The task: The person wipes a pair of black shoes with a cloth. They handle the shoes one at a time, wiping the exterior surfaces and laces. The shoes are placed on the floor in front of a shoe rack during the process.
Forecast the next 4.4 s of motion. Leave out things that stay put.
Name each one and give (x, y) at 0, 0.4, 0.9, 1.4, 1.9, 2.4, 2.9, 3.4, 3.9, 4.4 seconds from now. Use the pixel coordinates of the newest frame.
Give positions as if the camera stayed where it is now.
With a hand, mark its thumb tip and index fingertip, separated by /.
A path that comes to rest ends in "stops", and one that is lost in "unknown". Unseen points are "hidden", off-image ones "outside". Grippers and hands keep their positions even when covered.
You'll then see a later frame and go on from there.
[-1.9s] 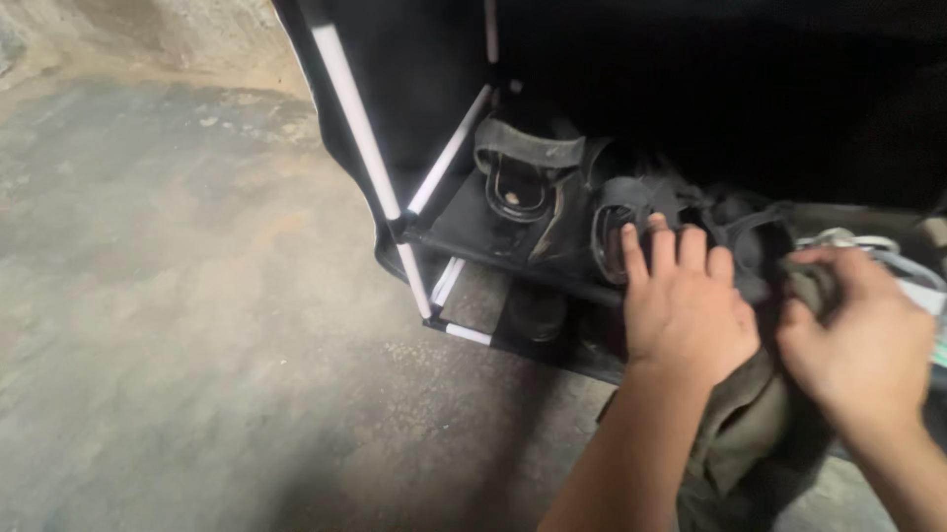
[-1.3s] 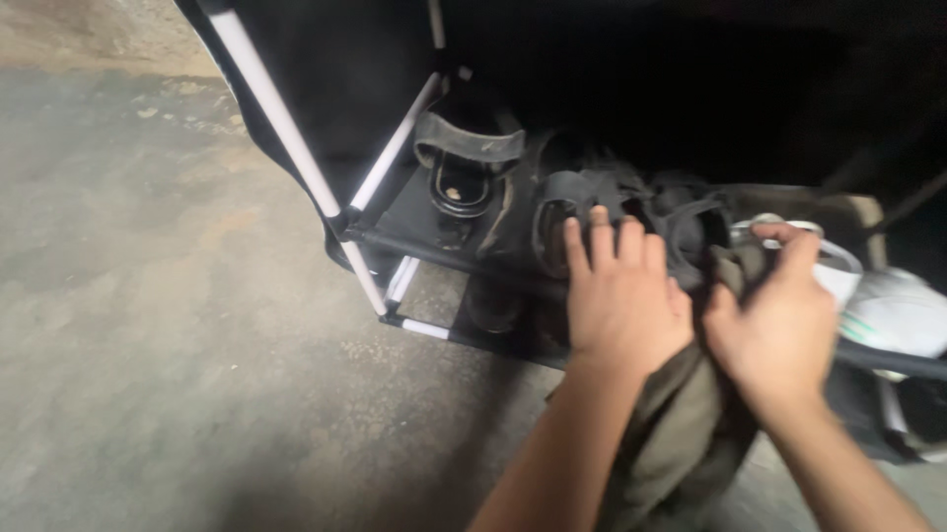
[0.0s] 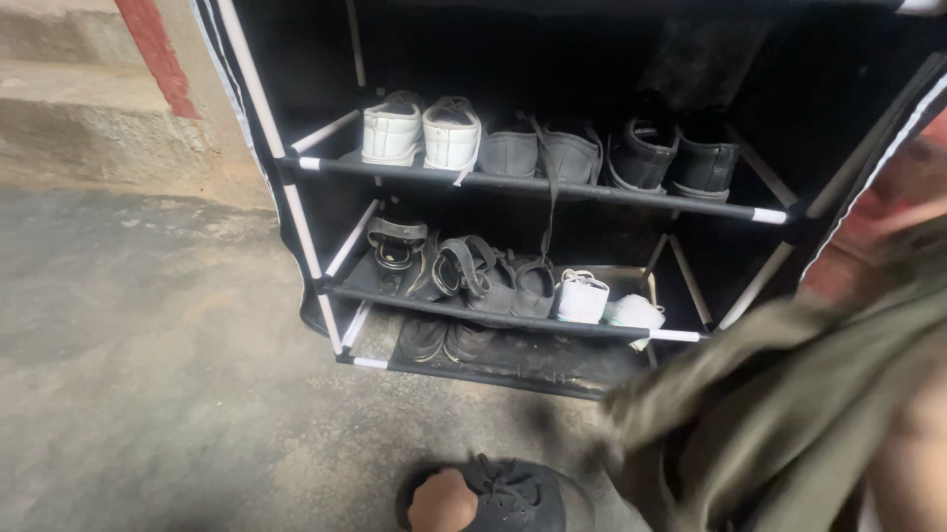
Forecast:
olive green cloth: (755, 414) (600, 504) (571, 503) (596, 499) (641, 492) (679, 464) (695, 457) outside outside outside
black lace-up canvas shoe: (503, 499) (521, 491) (477, 385) (457, 376) (475, 382) (466, 393) (457, 378) (446, 350) (505, 344) (490, 343)
left hand: (471, 478)/(454, 480) (493, 478)/(497, 484) (473, 359)/(498, 348) (529, 404)/(540, 410) (563, 437)/(561, 391) (574, 448)/(553, 437) (576, 447)/(568, 413) (504, 404)/(521, 361) (355, 356)/(508, 311) (354, 368)/(474, 331)
right hand: (868, 275)/(871, 269) (537, 505)/(559, 458) (551, 437)/(531, 390) (590, 381)/(558, 306) (555, 439)/(521, 395) (516, 473)/(460, 444) (505, 451)/(422, 403) (566, 378)/(473, 320) (580, 361)/(488, 329) (542, 372)/(482, 321)

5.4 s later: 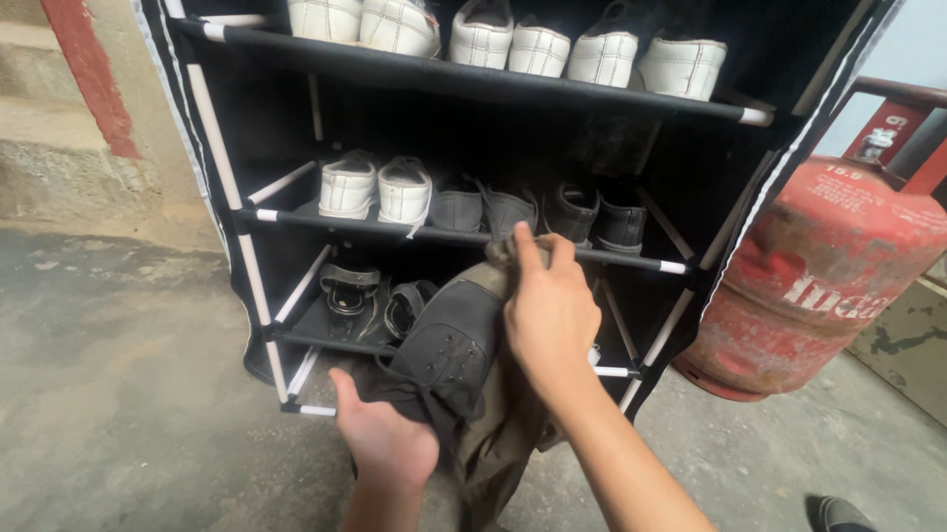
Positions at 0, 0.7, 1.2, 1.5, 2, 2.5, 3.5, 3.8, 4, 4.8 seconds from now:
olive green cloth: (506, 414) (477, 460) (456, 485) (487, 445) (475, 467) (487, 457) (566, 408) (570, 416) (551, 421) (559, 437)
black lace-up canvas shoe: (447, 347) (424, 349) (429, 340) (419, 365) (419, 347) (425, 337) (474, 272) (473, 284) (496, 282) (458, 272)
left hand: (336, 364)/(409, 330) (321, 371)/(401, 335) (311, 376)/(389, 336) (316, 383)/(392, 342) (327, 368)/(399, 329) (324, 379)/(397, 330) (444, 270)/(469, 260) (469, 283)/(470, 287) (442, 291)/(457, 289) (403, 311)/(410, 310)
right hand: (523, 292)/(509, 231) (442, 349)/(420, 322) (435, 388)/(401, 360) (461, 327)/(428, 289) (427, 363)/(388, 335) (448, 355)/(405, 322) (550, 312)/(500, 250) (552, 330)/(497, 254) (531, 349)/(480, 292) (529, 370)/(486, 341)

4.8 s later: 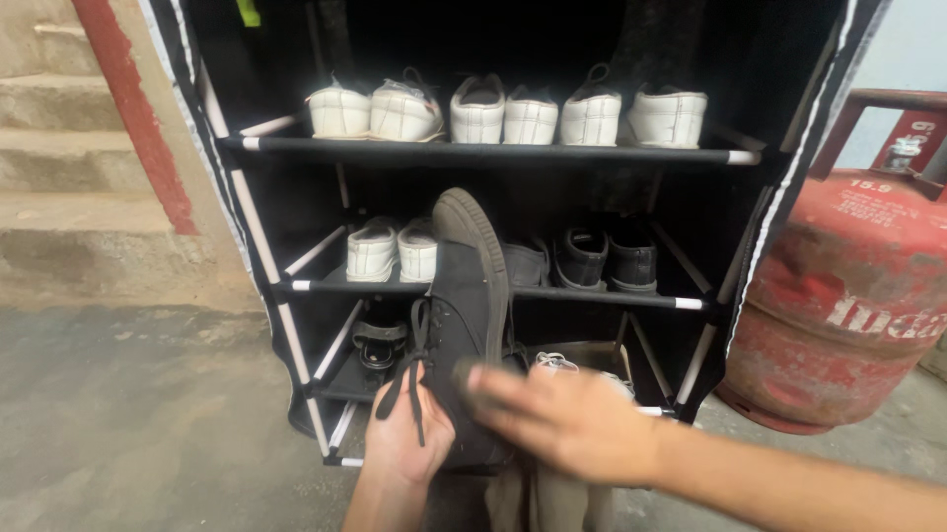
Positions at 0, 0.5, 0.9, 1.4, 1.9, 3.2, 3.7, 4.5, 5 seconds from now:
olive green cloth: (555, 495) (531, 502) (564, 468) (558, 460) (532, 486) (564, 451) (569, 459) (556, 416) (535, 450)
black lace-up canvas shoe: (466, 328) (480, 329) (495, 333) (497, 349) (473, 331) (444, 351) (461, 384) (478, 390) (439, 381)
left hand: (417, 368)/(423, 367) (425, 360)/(430, 360) (432, 352)/(437, 352) (431, 355)/(465, 350) (420, 374)/(440, 368) (411, 370)/(437, 355) (432, 387)/(456, 381) (433, 388)/(460, 381) (375, 382)/(384, 388)
right hand: (526, 427)/(481, 402) (530, 469)/(482, 449) (538, 401)/(478, 356) (528, 379)/(482, 347) (505, 431)/(454, 400) (541, 383)/(481, 360) (540, 397)/(488, 384) (546, 322)/(483, 293) (543, 365)/(485, 307)

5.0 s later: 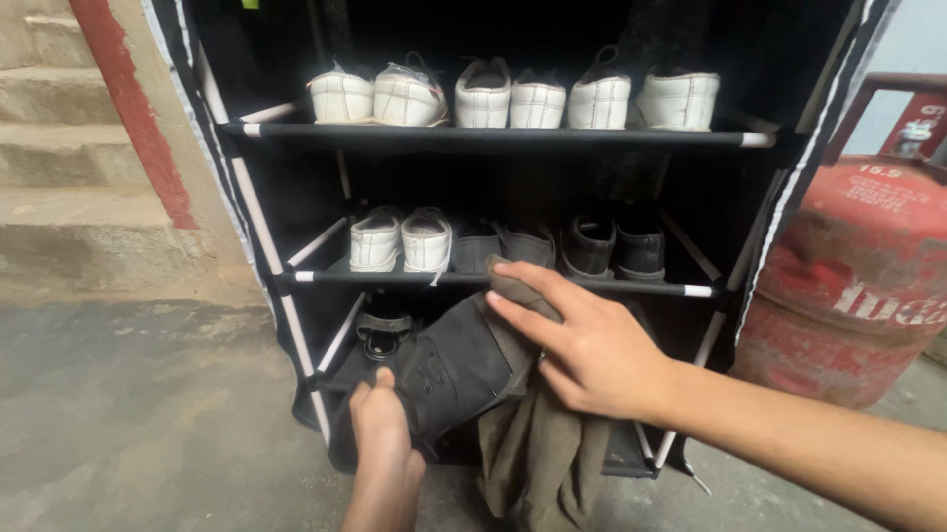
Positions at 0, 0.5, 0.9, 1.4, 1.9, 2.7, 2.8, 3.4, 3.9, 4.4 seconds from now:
olive green cloth: (545, 436) (580, 480) (568, 419) (526, 433) (525, 404) (527, 395) (530, 397) (538, 393) (541, 435) (542, 400)
black lace-up canvas shoe: (444, 369) (472, 380) (422, 392) (442, 390) (413, 382) (440, 344) (441, 340) (435, 331) (482, 336) (469, 321)
left hand: (380, 371)/(389, 376) (418, 387)/(440, 382) (412, 376)/(398, 384) (464, 369)/(491, 369) (474, 344)/(491, 379) (393, 307)/(448, 288) (388, 307)/(446, 287) (394, 300)/(443, 281) (440, 351)/(456, 324) (421, 335)/(448, 317)
right hand: (552, 351)/(492, 292) (533, 409)/(473, 351) (564, 322)/(536, 241) (483, 322)/(460, 292) (497, 320)/(440, 276) (526, 279)/(476, 230) (533, 271)/(492, 214) (542, 301)/(497, 244) (518, 311)/(465, 267) (514, 294)/(466, 250)

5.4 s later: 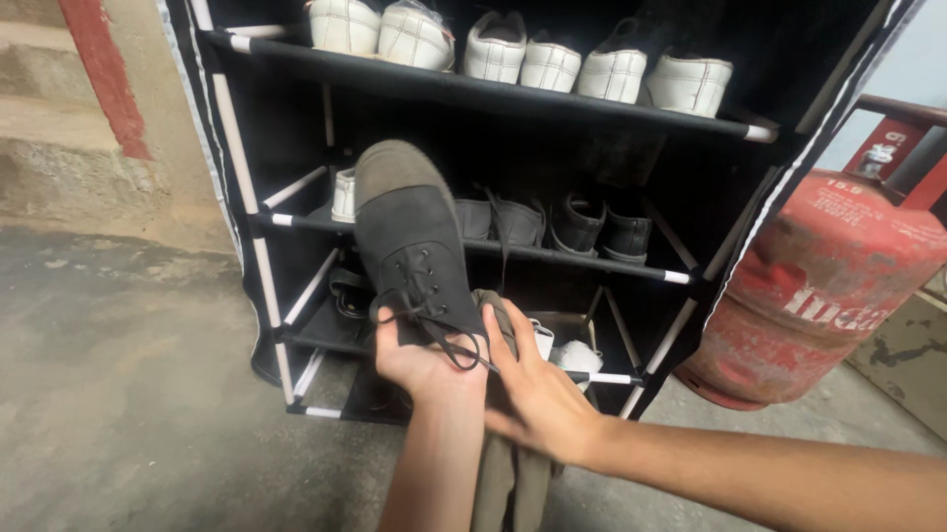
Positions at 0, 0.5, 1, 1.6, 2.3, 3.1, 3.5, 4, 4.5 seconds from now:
olive green cloth: (512, 451) (535, 462) (546, 488) (584, 468) (559, 448) (505, 450) (516, 454) (522, 446) (500, 494)
black lace-up canvas shoe: (417, 259) (413, 267) (447, 367) (508, 417) (465, 395) (435, 367) (434, 357) (447, 364) (435, 376)
left hand: (384, 309)/(404, 280) (391, 312)/(439, 285) (462, 301)/(489, 315) (553, 398)/(542, 406) (474, 378)/(488, 363) (433, 356)/(449, 337) (454, 346)/(462, 338) (459, 374)/(474, 363) (453, 364)/(467, 354)
right hand: (491, 418)/(486, 307) (494, 388)/(485, 315) (508, 375)/(511, 390) (515, 348)/(499, 344) (495, 348)/(445, 334) (510, 360)/(439, 340) (516, 357)/(460, 324) (508, 343)/(462, 327) (501, 402)/(439, 348)

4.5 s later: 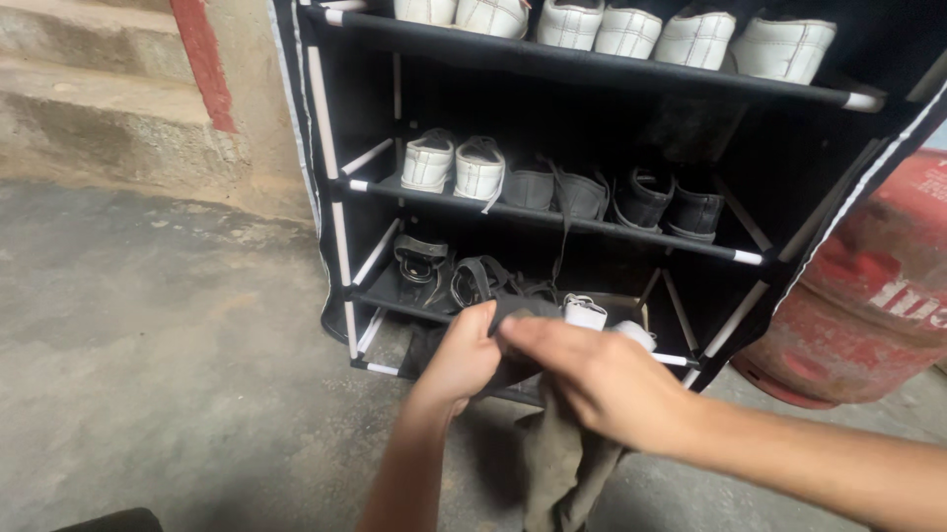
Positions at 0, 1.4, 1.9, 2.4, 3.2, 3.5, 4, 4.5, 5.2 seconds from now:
olive green cloth: (565, 451) (564, 437) (588, 400) (572, 436) (572, 408) (575, 458) (566, 441) (583, 426) (584, 403)
black lace-up canvas shoe: (500, 337) (522, 302) (530, 292) (529, 294) (517, 293) (531, 298) (526, 283) (535, 284) (512, 272)
left hand: (518, 327)/(533, 318) (414, 312)/(507, 289) (458, 289)/(531, 267) (443, 306)/(512, 296) (432, 292)/(526, 278) (428, 295)/(519, 278) (419, 297)/(496, 281) (438, 292)/(536, 282) (426, 292)/(513, 276)
right hand: (570, 364)/(512, 306) (537, 350)/(491, 317) (574, 287)/(540, 244) (528, 343)/(488, 323) (562, 308)/(529, 250) (554, 374)/(487, 336) (555, 359)/(495, 307) (556, 315)/(518, 279) (549, 271)/(511, 240)

